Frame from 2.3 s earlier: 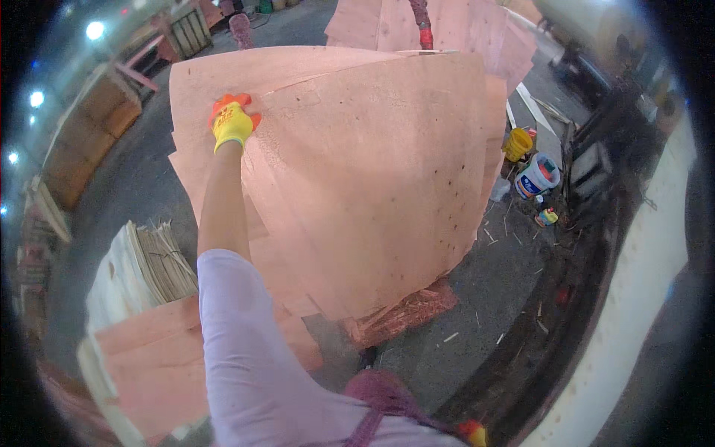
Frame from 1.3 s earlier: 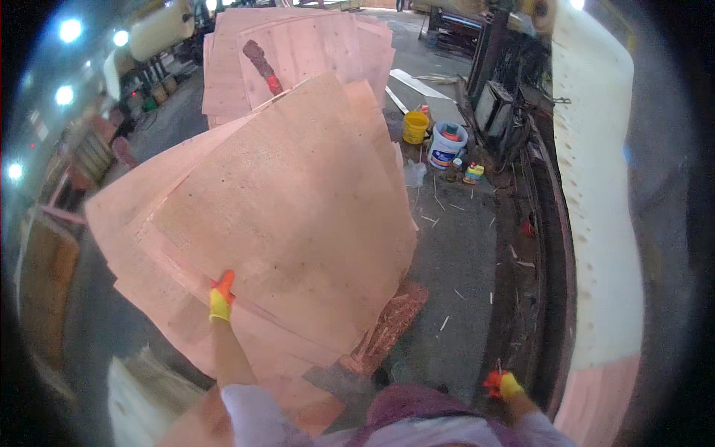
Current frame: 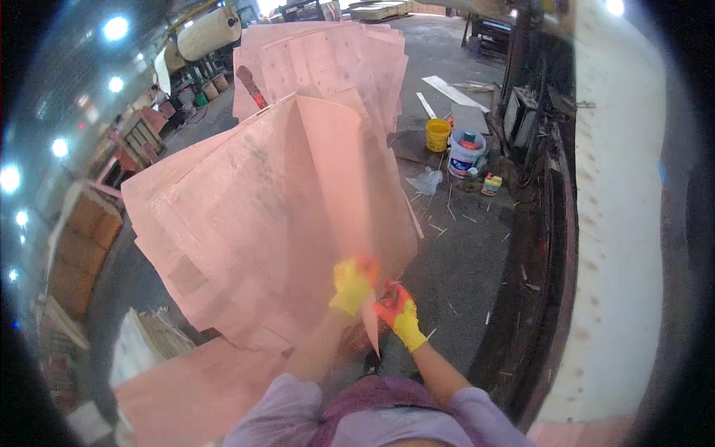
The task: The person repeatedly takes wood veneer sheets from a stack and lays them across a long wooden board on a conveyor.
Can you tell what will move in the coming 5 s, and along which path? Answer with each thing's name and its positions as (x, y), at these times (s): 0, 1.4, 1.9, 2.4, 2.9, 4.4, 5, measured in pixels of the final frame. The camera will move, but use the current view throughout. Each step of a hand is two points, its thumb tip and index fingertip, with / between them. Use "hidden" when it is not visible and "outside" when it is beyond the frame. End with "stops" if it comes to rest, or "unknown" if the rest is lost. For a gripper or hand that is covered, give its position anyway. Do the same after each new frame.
pink veneer sheet with dark knots: (352, 190) (630, 214) (622, 305) (604, 319) (611, 343) (617, 351) (615, 349)
thin metal knife: (388, 297) (648, 356) (600, 375) (575, 354) (636, 326) (591, 376) (600, 373)
left hand: (378, 261)/(368, 267) (672, 189)/(670, 179) (615, 265)/(614, 259) (582, 241)/(576, 247) (590, 240)/(589, 238) (613, 271)/(611, 272) (613, 268)/(610, 270)
right hand: (384, 304)/(393, 290) (645, 338)/(646, 337) (607, 377)/(606, 377) (582, 362)/(578, 361) (640, 342)/(637, 348) (596, 381)/(592, 383) (606, 379)/(600, 377)

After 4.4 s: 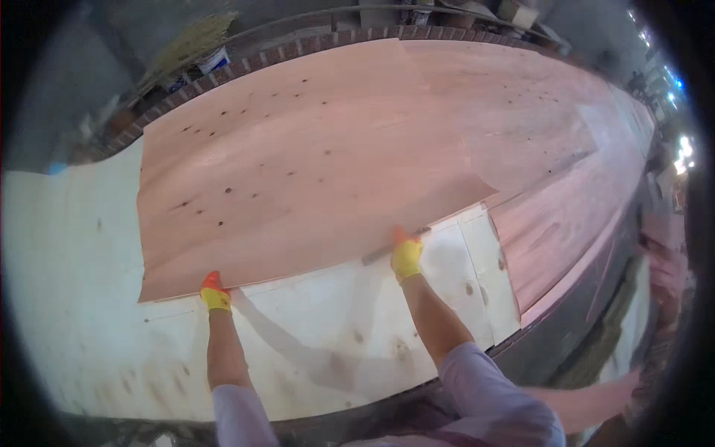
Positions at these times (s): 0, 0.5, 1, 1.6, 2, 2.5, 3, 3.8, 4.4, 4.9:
pink veneer sheet with dark knots: (307, 168) (305, 173) (315, 173) (282, 171) (256, 191) stops
thin metal knife: (395, 246) (393, 241) (391, 258) (411, 245) (423, 297) (396, 416) hidden hidden outside hidden
left hand: (212, 274)/(213, 270) (208, 279)/(212, 275) (210, 275)/(214, 275) (265, 345)/(235, 330) (282, 366)/(252, 339) (176, 411)/(184, 405) (174, 398)/(184, 396) (290, 381)/(286, 351) (357, 332)/(358, 335) outside
right hand: (401, 228)/(402, 232) (401, 220)/(394, 227) (400, 233)/(405, 235) (410, 221)/(409, 228) (420, 284)/(416, 274) (404, 395)/(403, 387) (412, 440)/(409, 434) outside outside unknown

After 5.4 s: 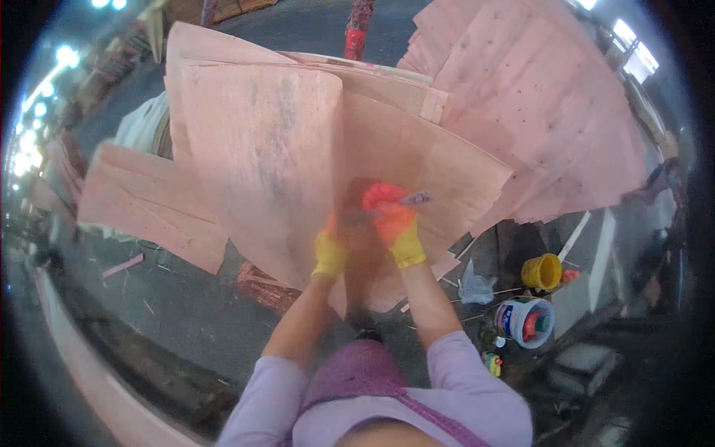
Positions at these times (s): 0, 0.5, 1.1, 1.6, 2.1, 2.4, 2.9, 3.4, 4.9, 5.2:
pink veneer sheet with grey stains: (268, 168) (208, 217) (145, 325) (175, 360) outside outside outside outside outside outside
thin metal knife: (397, 203) hidden hidden hidden outside hidden hidden hidden (291, 437) (291, 435)
left hand: (345, 233)/(338, 222) (264, 307)/(262, 303) (223, 384)/(220, 384) outside outside outside (426, 443)/(425, 443) outside outside outside
right hand: (390, 208)/(391, 199) (253, 244)/(257, 228) (213, 320)/(210, 302) (244, 325)/(242, 331) outside outside (308, 444)/(309, 437) outside/(309, 446) (283, 446)/(287, 443) (281, 444)/(284, 439)

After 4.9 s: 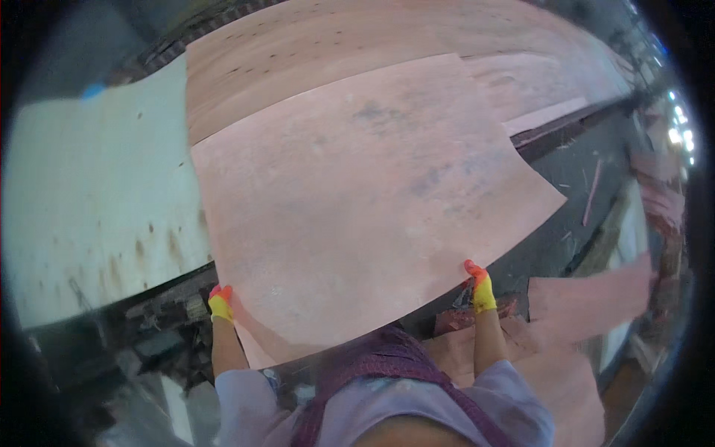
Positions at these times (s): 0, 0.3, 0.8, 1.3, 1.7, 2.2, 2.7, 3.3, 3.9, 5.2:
pink veneer sheet with grey stains: (357, 207) (346, 207) (360, 206) (378, 188) (344, 167) (283, 173) (291, 162) (357, 151) (390, 133) (200, 186)
pink veneer strip: hidden hidden hidden hidden hidden hidden hidden (353, 221) (366, 219) (395, 226)
thin metal knife: (467, 291) (465, 287) (465, 275) (465, 264) (465, 255) (245, 245) (246, 246) (400, 176) (403, 174) (454, 125)
left hand: (227, 289)/(224, 282) (229, 292)/(225, 288) (232, 292)/(230, 288) (288, 222)/(271, 199) (300, 207)/(272, 188) (288, 180)/(285, 185) (277, 175)/(276, 179) (299, 207)/(263, 191) (395, 199)/(387, 177) (399, 226)/(395, 222)
right hand: (469, 265)/(462, 265) (470, 264)/(465, 264) (471, 268)/(464, 264) (457, 276)/(455, 270) (462, 244)/(460, 247) (250, 249)/(247, 241) (254, 249)/(255, 246) (405, 177)/(408, 173) (414, 173)/(415, 169) (455, 133)/(454, 123)

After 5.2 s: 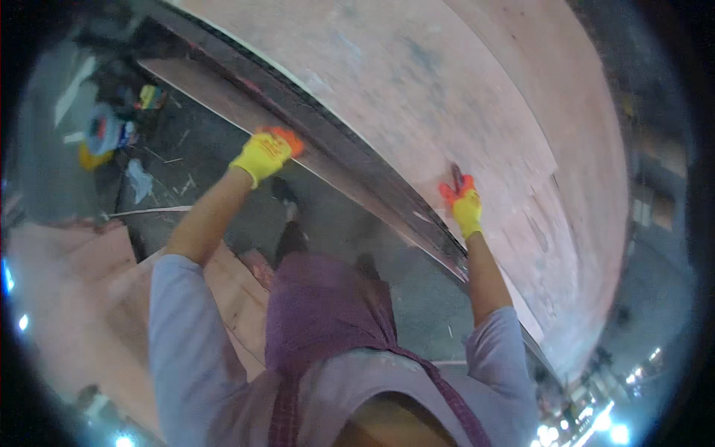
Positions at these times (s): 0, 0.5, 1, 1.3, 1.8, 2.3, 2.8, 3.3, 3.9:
pink veneer strip: (296, 151) (198, 178) (41, 205) hidden hidden hidden hidden hidden hidden
thin metal knife: (458, 181) (326, 190) (245, 159) (201, 156) hidden hidden outside outside (203, 16)
left hand: (286, 152)/(291, 146) (258, 176)/(262, 171) (199, 99)/(201, 97) outside unknown
right hand: (446, 184)/(461, 181) (329, 206)/(328, 181) (267, 172)/(234, 148) (201, 178)/(178, 95) unknown

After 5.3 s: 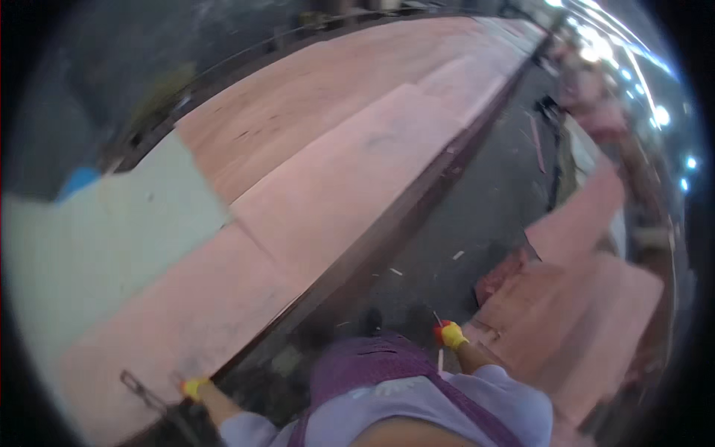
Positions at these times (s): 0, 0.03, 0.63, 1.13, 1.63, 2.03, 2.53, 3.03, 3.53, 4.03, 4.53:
pink veneer strip: (179, 335) (177, 335) (357, 255) (357, 255) hidden hidden hidden hidden hidden hidden hidden
pink veneer sheet with brown streaks: (581, 324) (581, 324) (581, 324) (581, 324) (581, 324) (581, 324) (581, 324) (607, 314) (605, 317) (599, 297) (585, 282)
thin metal knife: (439, 322) (440, 324) (463, 340) (465, 366) (498, 367) (528, 371) (604, 387) (595, 400) (596, 388) (588, 364) (567, 336)
left hand: (198, 375)/(193, 376) (195, 383)/(190, 384) (253, 290)/(236, 277) (313, 246)/(309, 227) (368, 235)/(364, 223) (453, 235)/(458, 217) (468, 195)/(465, 189) (505, 200)/(507, 187) (492, 215)/(499, 204) (510, 215)/(513, 205) (562, 251)/(562, 248)
right hand: (437, 330)/(437, 329) (438, 332)/(438, 331) (455, 346)/(454, 347) (454, 369)/(454, 370) (492, 367)/(491, 366) (526, 366)/(526, 364) (602, 386)/(604, 392) (594, 396)/(597, 398) (592, 384)/(595, 388) (586, 365)/(590, 366) (564, 339)/(570, 336)

